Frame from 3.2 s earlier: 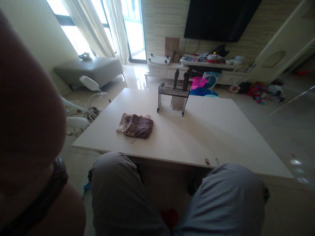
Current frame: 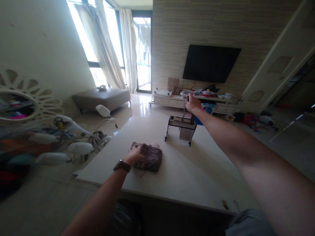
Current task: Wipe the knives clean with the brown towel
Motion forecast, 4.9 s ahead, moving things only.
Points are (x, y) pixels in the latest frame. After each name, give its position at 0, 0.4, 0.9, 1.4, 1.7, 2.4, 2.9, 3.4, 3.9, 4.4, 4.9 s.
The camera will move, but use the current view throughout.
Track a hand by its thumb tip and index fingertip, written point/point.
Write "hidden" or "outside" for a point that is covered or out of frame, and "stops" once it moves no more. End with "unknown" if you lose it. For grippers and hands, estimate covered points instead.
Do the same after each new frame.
brown patterned towel: (149, 157) (148, 157) (157, 159) (160, 143) (161, 142) (162, 144) (168, 145) (174, 146) stops
black-handled honing steel: (186, 108) (189, 93) (190, 144) (177, 150) (175, 154) (177, 155) (180, 155) (180, 156) (182, 157) (178, 162) (183, 162)
left hand: (144, 159)/(141, 149) (145, 158)/(133, 151) (155, 155)/(155, 156) (160, 143)/(160, 142) (163, 144)/(164, 142) (168, 145)/(168, 143) unknown
right hand: (187, 103)/(187, 99) (199, 78)/(201, 72) (208, 136)/(212, 135) (190, 157)/(195, 156) (182, 161)/(179, 157) (184, 156)/(181, 158) (188, 160)/(185, 162) (189, 160)/(186, 161) (186, 156)/(186, 162) (181, 162)/(180, 164) (181, 162)/(180, 165)

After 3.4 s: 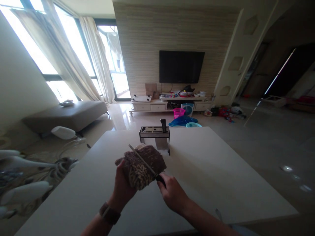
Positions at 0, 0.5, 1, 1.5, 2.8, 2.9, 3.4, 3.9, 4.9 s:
brown patterned towel: (143, 166) (141, 163) (137, 167) (139, 165) (130, 159) (127, 157) (135, 163) (126, 160) (141, 165)
black-handled honing steel: (155, 174) (154, 175) (149, 183) (151, 182) (148, 174) (147, 173) (149, 181) (147, 178) (155, 181)
left hand: (127, 158)/(139, 155) (132, 162)/(138, 154) (134, 158)/(142, 152) (136, 159)/(143, 154) (126, 152)/(131, 146) (124, 152)/(129, 145) (134, 156)/(139, 152) (126, 153)/(131, 150) (139, 157)/(146, 154)
right hand: (158, 182)/(155, 183) (154, 179)/(154, 186) (148, 188)/(147, 191) (148, 187)/(148, 190) (150, 179)/(151, 184) (151, 178)/(151, 183) (150, 185)/(151, 189) (152, 188)/(152, 187) (158, 188)/(158, 187)

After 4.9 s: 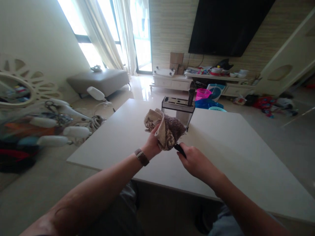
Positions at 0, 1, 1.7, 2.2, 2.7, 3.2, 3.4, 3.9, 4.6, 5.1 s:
brown patterned towel: (164, 129) (164, 129) (163, 126) (159, 124) (158, 125) (156, 123) (146, 118) (159, 125) (149, 120) (161, 129)
black-handled honing steel: (176, 146) (175, 146) (175, 144) (171, 144) (170, 146) (171, 144) (170, 144) (172, 143) (170, 144) (173, 146)
left hand: (163, 122)/(171, 121) (163, 122)/(170, 121) (160, 118)/(167, 115) (159, 118)/(165, 115) (155, 119)/(162, 116) (155, 117)/(162, 114) (145, 111)/(151, 106) (154, 116)/(161, 113) (145, 112)/(154, 108) (159, 122)/(167, 120)

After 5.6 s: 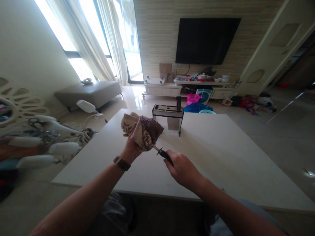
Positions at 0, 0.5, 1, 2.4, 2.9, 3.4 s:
brown patterned towel: (142, 131) (149, 137) (152, 138) (151, 137) (148, 139) hidden
left hand: (140, 123)/(147, 120) (147, 130)/(153, 126) (149, 130)/(157, 127) (150, 132)/(158, 131) (150, 132)/(155, 131) unknown

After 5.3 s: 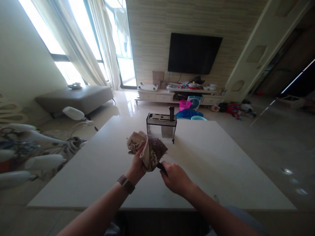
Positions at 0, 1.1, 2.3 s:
brown patterned towel: (147, 149) (148, 148) (143, 145)
left hand: (148, 144)/(153, 142) (148, 142)/(156, 141) (142, 140)/(148, 137)

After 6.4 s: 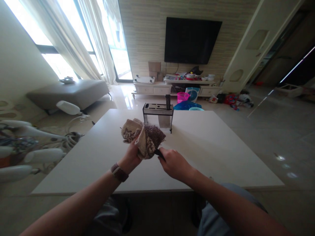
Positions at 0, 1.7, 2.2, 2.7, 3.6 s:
brown patterned towel: (143, 138) (130, 129) (145, 136) (131, 129) (142, 138)
black-handled honing steel: (157, 152) (152, 147) (158, 151) (152, 149) (152, 159)
left hand: (143, 133)/(148, 129) (130, 123)/(134, 118) (151, 137)/(148, 131) (135, 124)/(137, 121) (139, 128)/(145, 126)
right hand: (160, 158)/(159, 157) (157, 152)/(158, 156) (156, 154)/(158, 160) (156, 155)/(158, 160) (162, 141)/(162, 146)

